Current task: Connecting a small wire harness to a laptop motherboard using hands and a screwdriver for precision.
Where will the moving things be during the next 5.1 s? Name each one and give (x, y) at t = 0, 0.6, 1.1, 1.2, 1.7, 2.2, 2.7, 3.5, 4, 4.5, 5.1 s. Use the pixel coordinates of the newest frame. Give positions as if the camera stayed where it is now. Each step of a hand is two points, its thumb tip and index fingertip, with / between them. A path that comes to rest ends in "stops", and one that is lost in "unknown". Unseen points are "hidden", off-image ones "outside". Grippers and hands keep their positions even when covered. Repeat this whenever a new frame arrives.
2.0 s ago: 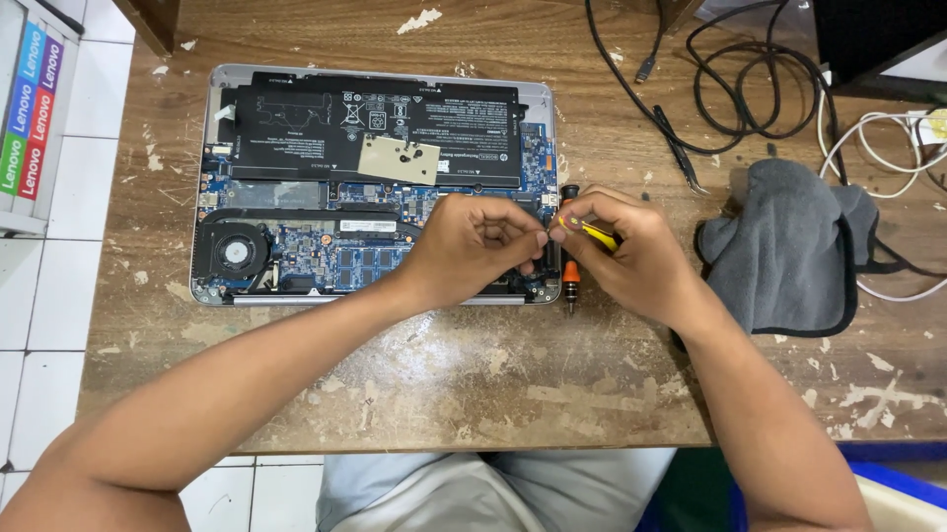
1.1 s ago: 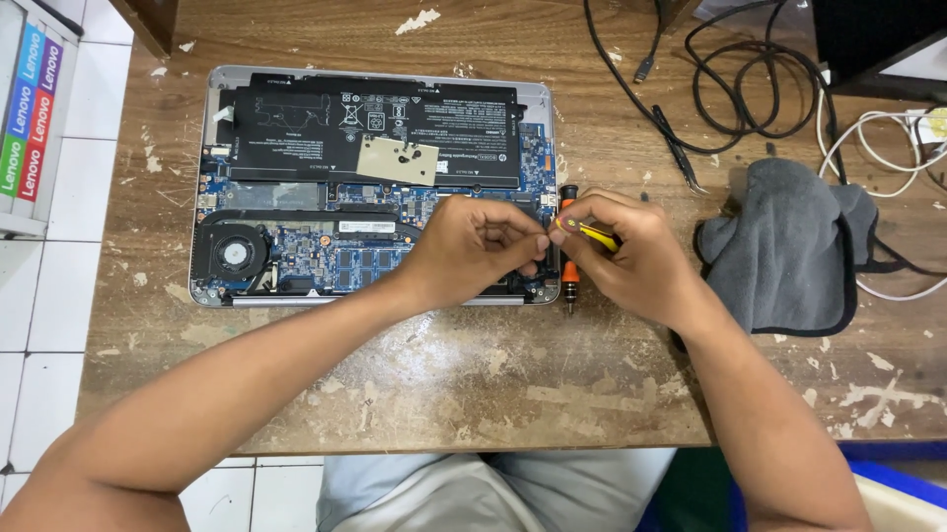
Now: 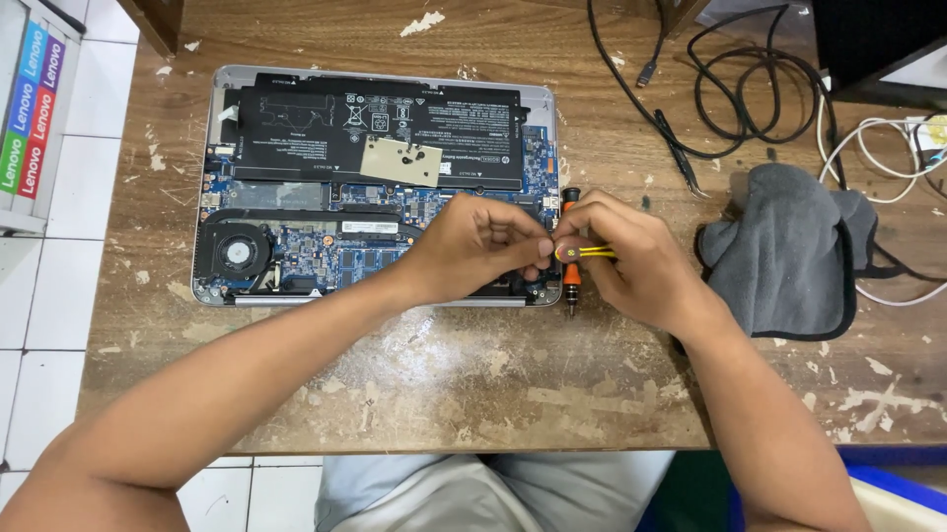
yellow toothbrush: (590, 253) (583, 276) (593, 259) (597, 246) (594, 243) (588, 248) (591, 245) stops
small black wire harness: (552, 250) (546, 268) (549, 256) (548, 251) stops
left hand: (546, 250)/(554, 251) (546, 264)/(553, 279) (549, 262)/(551, 268) (549, 258)/(549, 262) (549, 258)/(549, 261) (548, 252)/(550, 256) (549, 248)/(550, 253) stops
right hand: (565, 240)/(557, 238) (558, 260)/(554, 259) (549, 250)/(549, 249) (551, 245)/(550, 243) (560, 253)/(556, 252) (568, 254)/(552, 254) (566, 252)/(550, 247) (569, 250)/(553, 247) (569, 250)/(559, 246) (572, 251)/(560, 246) (562, 249)/(557, 245)

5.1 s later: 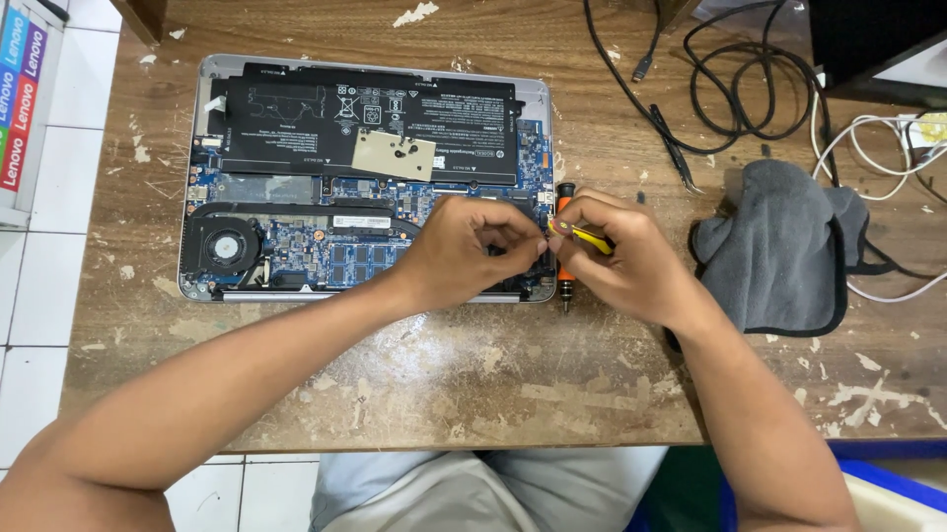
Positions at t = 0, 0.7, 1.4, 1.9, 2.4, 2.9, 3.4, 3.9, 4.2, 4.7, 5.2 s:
yellow toothbrush: (583, 235) (587, 233) (593, 234) (594, 236) (591, 240) (587, 242) (600, 223) (590, 223) (584, 232) (596, 214) (579, 231)
right hand: (557, 244)/(552, 241) (560, 239)/(556, 235) (556, 241)/(558, 242) (558, 235)/(560, 238) (556, 233)/(553, 238) (563, 241)/(552, 239) (582, 230)/(574, 216) (569, 222)/(587, 245) (563, 229)/(586, 252) (569, 211)/(597, 228) (556, 226)/(576, 243)

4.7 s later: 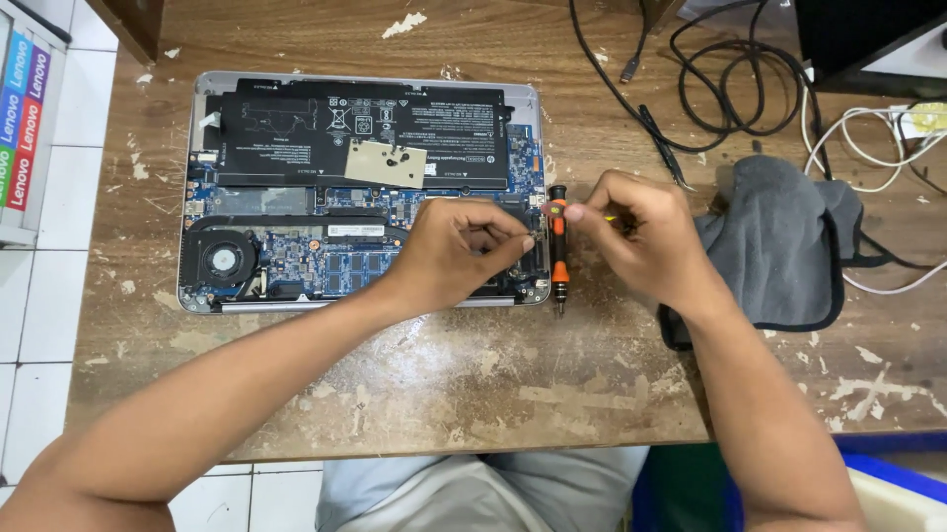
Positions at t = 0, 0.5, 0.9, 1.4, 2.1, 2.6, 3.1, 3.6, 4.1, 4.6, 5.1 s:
yellow toothbrush: (586, 214) (569, 232) (579, 213) (568, 236) (567, 219) (572, 256) (577, 247) (578, 256) (556, 239) (567, 213) (559, 228)
right hand: (559, 212)/(587, 228) (546, 227)/(567, 244) (551, 211)/(575, 227) (546, 237)/(568, 258) (573, 203)/(566, 236) (553, 219)/(552, 257) (564, 204)/(560, 238) (565, 214)/(563, 251) (545, 237)/(560, 256) (560, 218)/(573, 233) (546, 234)/(560, 252)

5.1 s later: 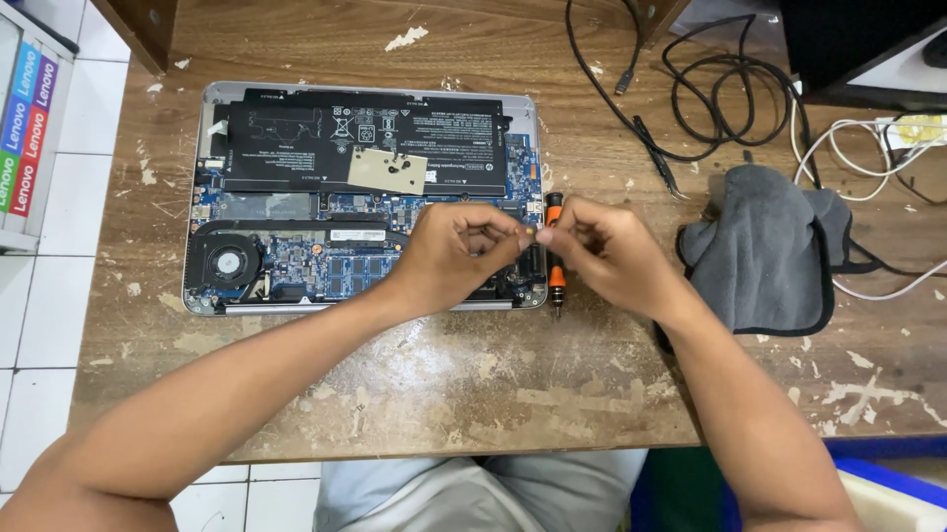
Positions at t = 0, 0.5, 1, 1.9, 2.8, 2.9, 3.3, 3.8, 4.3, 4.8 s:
yellow toothbrush: (556, 235) (563, 226) (562, 226) (557, 245) (568, 227) (557, 248) (562, 235) (572, 223) (557, 235) (571, 213)
right hand: (544, 241)/(558, 258) (553, 230)/(565, 247) (549, 228)/(563, 246) (542, 246)/(558, 262) (554, 228)/(570, 247) (543, 242)/(559, 259) (548, 236)/(566, 251) (560, 224)/(575, 242) (544, 237)/(559, 253) (560, 214)/(574, 229)

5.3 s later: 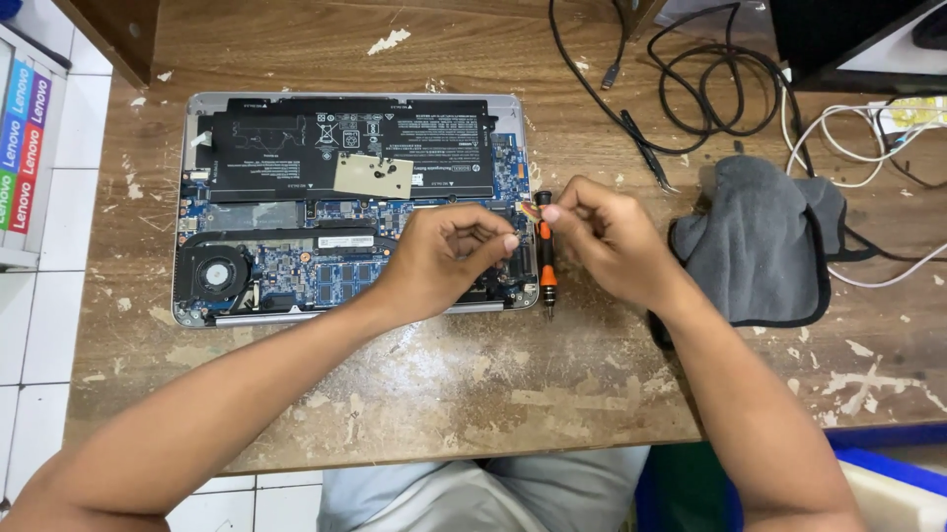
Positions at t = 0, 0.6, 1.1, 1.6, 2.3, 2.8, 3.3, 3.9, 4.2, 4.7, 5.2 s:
yellow toothbrush: (556, 220) (564, 261) (566, 256) (566, 260) (551, 233) (546, 248) (546, 236) (545, 239) (548, 234) (552, 220) (558, 224)
right hand: (542, 217)/(553, 241) (544, 223)/(540, 254) (548, 213)/(543, 245) (547, 217)/(545, 251) (551, 210)/(549, 244) (539, 223)/(538, 255) (529, 235)/(547, 255) (531, 241)/(545, 261) (536, 235)/(548, 255) (544, 217)/(559, 237) (537, 223)/(551, 232)

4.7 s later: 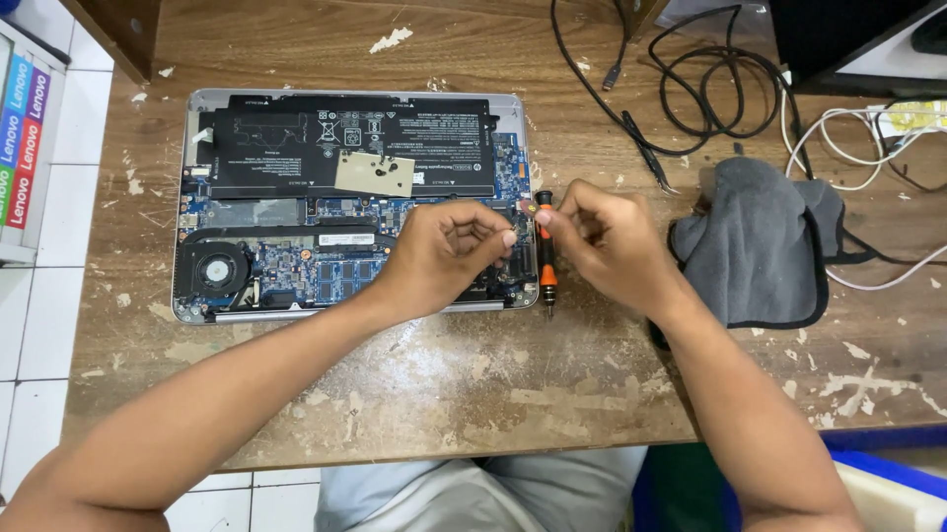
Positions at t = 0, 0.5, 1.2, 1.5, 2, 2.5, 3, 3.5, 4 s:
yellow toothbrush: (553, 220) (559, 225) (570, 229) stops
left hand: (507, 236)/(516, 234) (510, 232)/(518, 233) (516, 243)/(523, 241) (514, 248)/(523, 243) stops
right hand: (545, 218)/(560, 237) (539, 223)/(552, 233) (524, 245)/(530, 239) (521, 241)/(531, 241) (527, 250)/(533, 251) (537, 253)/(531, 252) (533, 253)/(530, 250) (531, 256)/(528, 253) (529, 245)/(529, 248)

